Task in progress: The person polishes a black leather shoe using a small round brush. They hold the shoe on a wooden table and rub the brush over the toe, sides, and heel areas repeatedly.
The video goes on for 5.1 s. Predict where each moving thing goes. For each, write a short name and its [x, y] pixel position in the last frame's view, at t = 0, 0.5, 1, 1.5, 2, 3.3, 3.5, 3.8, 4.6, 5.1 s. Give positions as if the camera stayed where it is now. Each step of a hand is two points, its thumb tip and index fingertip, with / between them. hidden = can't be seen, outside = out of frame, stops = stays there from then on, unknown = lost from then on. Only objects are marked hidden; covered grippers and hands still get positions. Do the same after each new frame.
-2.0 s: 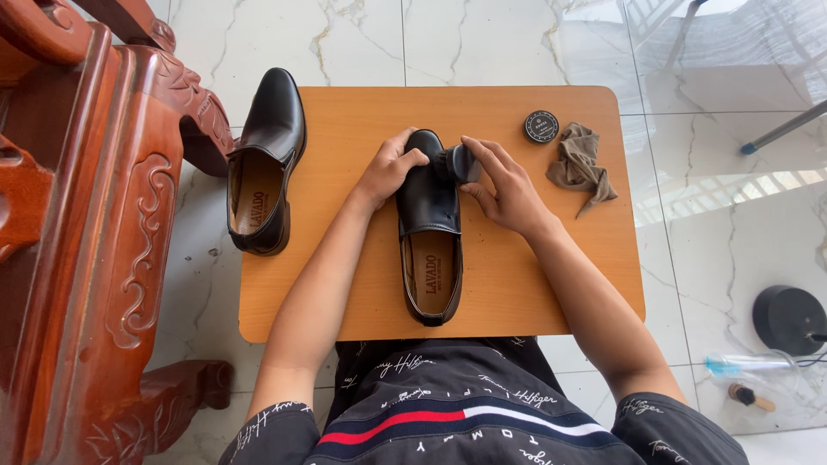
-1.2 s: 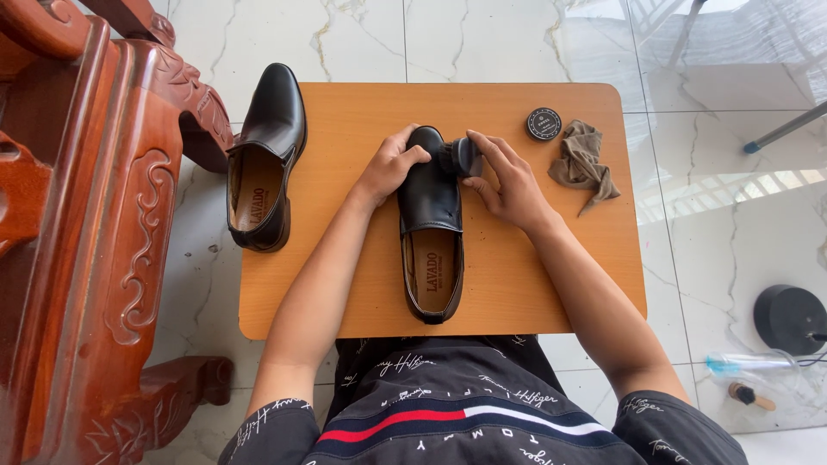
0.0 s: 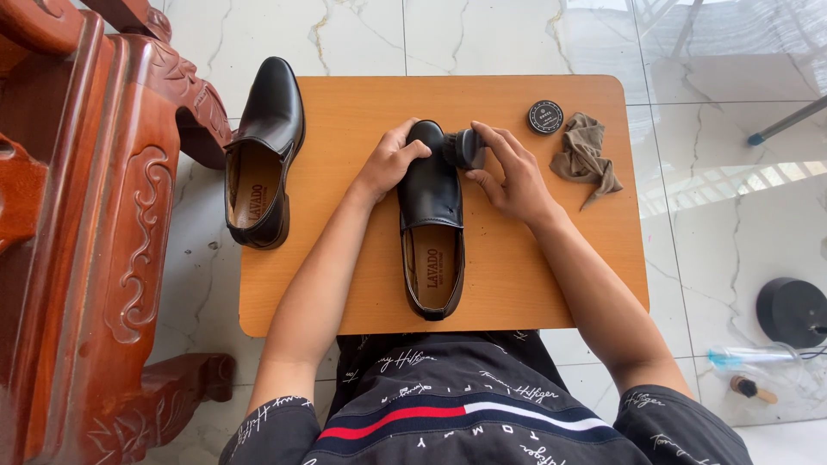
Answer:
black leather loafer: [430, 220] [431, 219] [448, 235] [444, 242] [442, 241] [434, 248] [435, 248] [438, 248] [428, 246] [431, 246]
small black shoe brush: [463, 150] [462, 148] [464, 146] [459, 153] [457, 159] [451, 169] [453, 171] [455, 163] [445, 179] [449, 175]
left hand: [425, 150]/[435, 133] [425, 150]/[436, 134] [434, 144]/[458, 119] [435, 149]/[461, 138] stops
right hand: [467, 173]/[475, 121] [467, 171]/[475, 121] [469, 170]/[478, 116] [462, 178]/[473, 127] [458, 186]/[472, 132] [450, 197]/[464, 142] [451, 200]/[467, 142] [454, 191]/[471, 138] [446, 208]/[456, 146] [454, 200]/[460, 145]

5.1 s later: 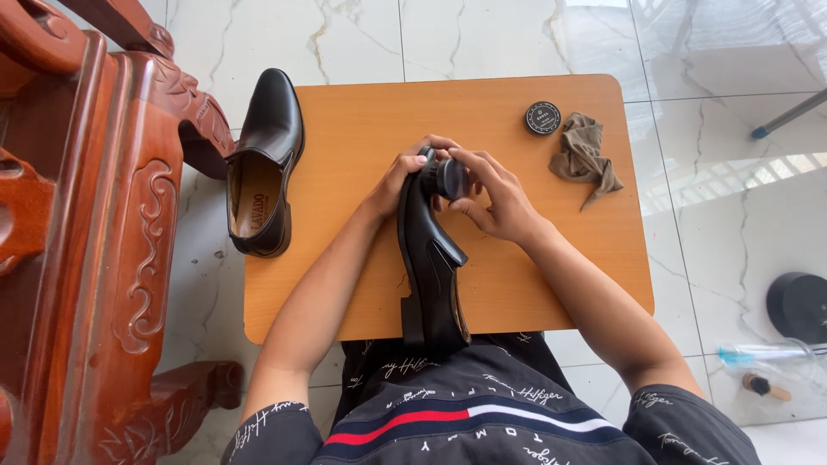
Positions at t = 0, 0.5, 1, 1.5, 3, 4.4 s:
small black shoe brush: [445, 180] [443, 176] [439, 187] [443, 182] [495, 232] [451, 168]
left hand: [420, 156]/[454, 147] [418, 157]/[457, 148] [416, 153]/[455, 145] [419, 174]/[457, 142] [458, 188]/[470, 171] [427, 161]/[449, 150]
right hand: [450, 204]/[454, 149] [445, 207]/[450, 148] [440, 217]/[443, 158] [447, 209]/[446, 152] [518, 216]/[454, 196] [454, 193]/[461, 146]

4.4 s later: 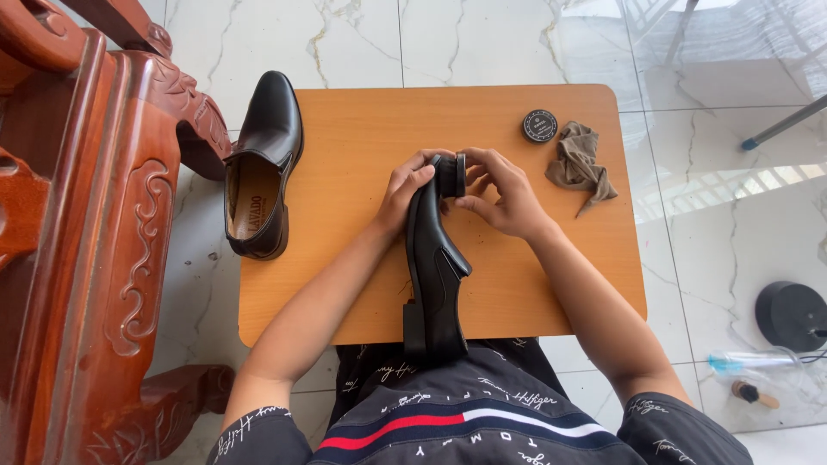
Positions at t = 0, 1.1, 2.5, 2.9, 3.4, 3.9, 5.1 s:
small black shoe brush: [452, 176] [438, 194] [441, 182] [435, 202] [435, 195] [439, 181] [442, 196]
left hand: [429, 169]/[451, 158] [417, 172]/[452, 155] [411, 180]/[453, 149] [412, 177]/[455, 144] [413, 178]/[452, 148] [411, 179]/[453, 148] [418, 180]/[456, 148]
right hand: [455, 200]/[463, 154] [440, 220]/[445, 169] [447, 208]/[450, 154] [439, 229]/[439, 171] [442, 225]/[441, 165] [446, 209]/[451, 151] [447, 223]/[449, 165]

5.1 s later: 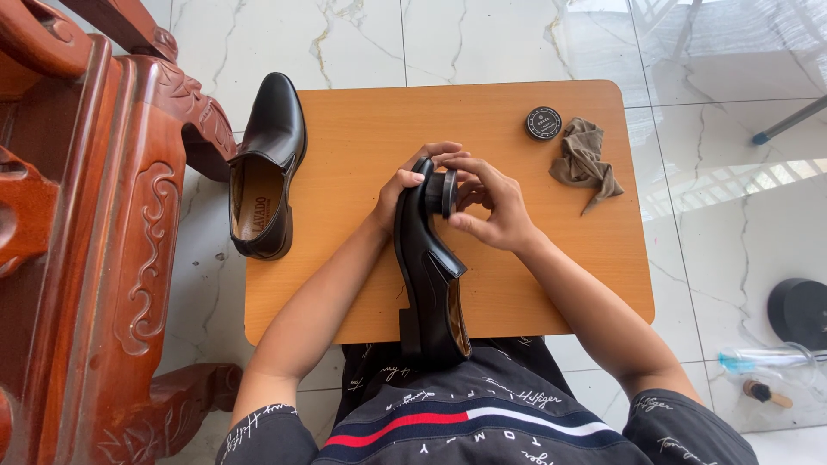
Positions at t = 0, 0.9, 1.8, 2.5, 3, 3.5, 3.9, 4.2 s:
small black shoe brush: [442, 194] [444, 191] [451, 180] [461, 166] [454, 184] [458, 166] stops
right hand: [447, 221]/[449, 163] [448, 216]/[448, 157] [456, 198]/[473, 162] [471, 179]/[478, 154] [462, 214]/[469, 154] [464, 185]/[474, 149] stops

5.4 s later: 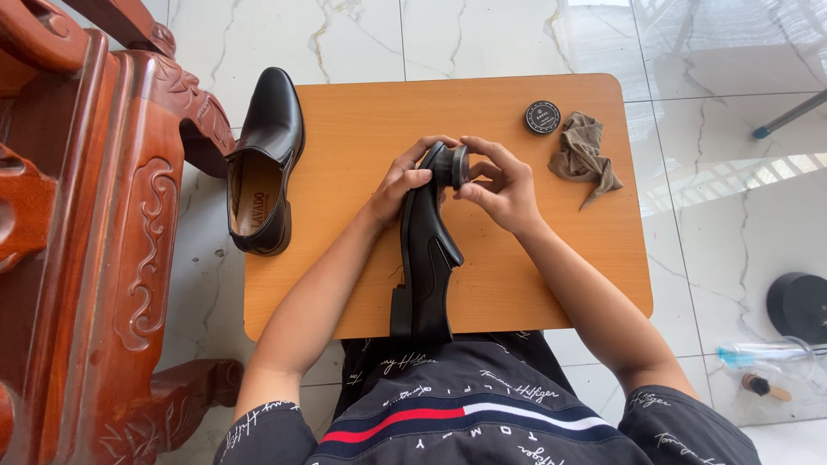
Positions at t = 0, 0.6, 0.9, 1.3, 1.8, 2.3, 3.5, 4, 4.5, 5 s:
small black shoe brush: [451, 167] [455, 164] [459, 162] [470, 157] [472, 155] [469, 154] [449, 170] [448, 188] [451, 168] [449, 171]
left hand: [427, 176]/[455, 143] [429, 176]/[454, 145] [431, 176]/[454, 147] [420, 89]/[414, 51] outside [432, 5]/outside [420, 169]/[432, 176] [419, 164]/[433, 184] [416, 163]/[429, 183] [411, 161]/[424, 184]
right hand: [461, 188]/[463, 140] [466, 180]/[465, 140] [476, 177]/[467, 140] [487, 166]/[471, 136] [489, 158]/[472, 137] [487, 159]/[469, 139] [453, 194]/[467, 173] [457, 216]/[467, 175] [458, 194]/[466, 167] [442, 203]/[468, 171]

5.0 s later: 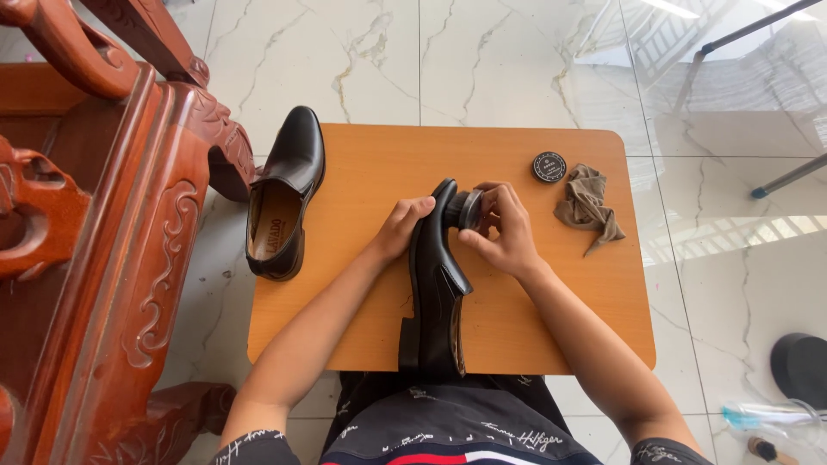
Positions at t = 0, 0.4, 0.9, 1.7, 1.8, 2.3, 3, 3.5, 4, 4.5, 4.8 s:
black leather loafer: [435, 280] [434, 281] [439, 286] [437, 276] [438, 278] [435, 278] [432, 264] [430, 253] [423, 248] [420, 245] [419, 242]
small black shoe brush: [463, 211] [458, 221] [470, 202] [464, 206] [469, 201] [465, 204] [474, 194] [467, 202] [457, 229] [460, 238] [458, 228]
left hand: [427, 199]/[438, 221] [429, 199]/[442, 221] [437, 204]/[450, 194] [433, 196]/[445, 197] [434, 196]/[447, 197] [433, 194]/[447, 195] [431, 224]/[456, 202] [418, 208]/[450, 174] [409, 212]/[437, 167] [402, 208]/[430, 159] [400, 206]/[432, 159]
right hand: [456, 241]/[481, 211] [457, 251]/[476, 209] [468, 227]/[484, 200] [466, 225]/[483, 208] [468, 223]/[483, 202] [465, 222]/[485, 207] [463, 217]/[493, 201] [460, 221]/[485, 199] [460, 243]/[477, 214] [465, 256]/[482, 226] [459, 251]/[482, 224]

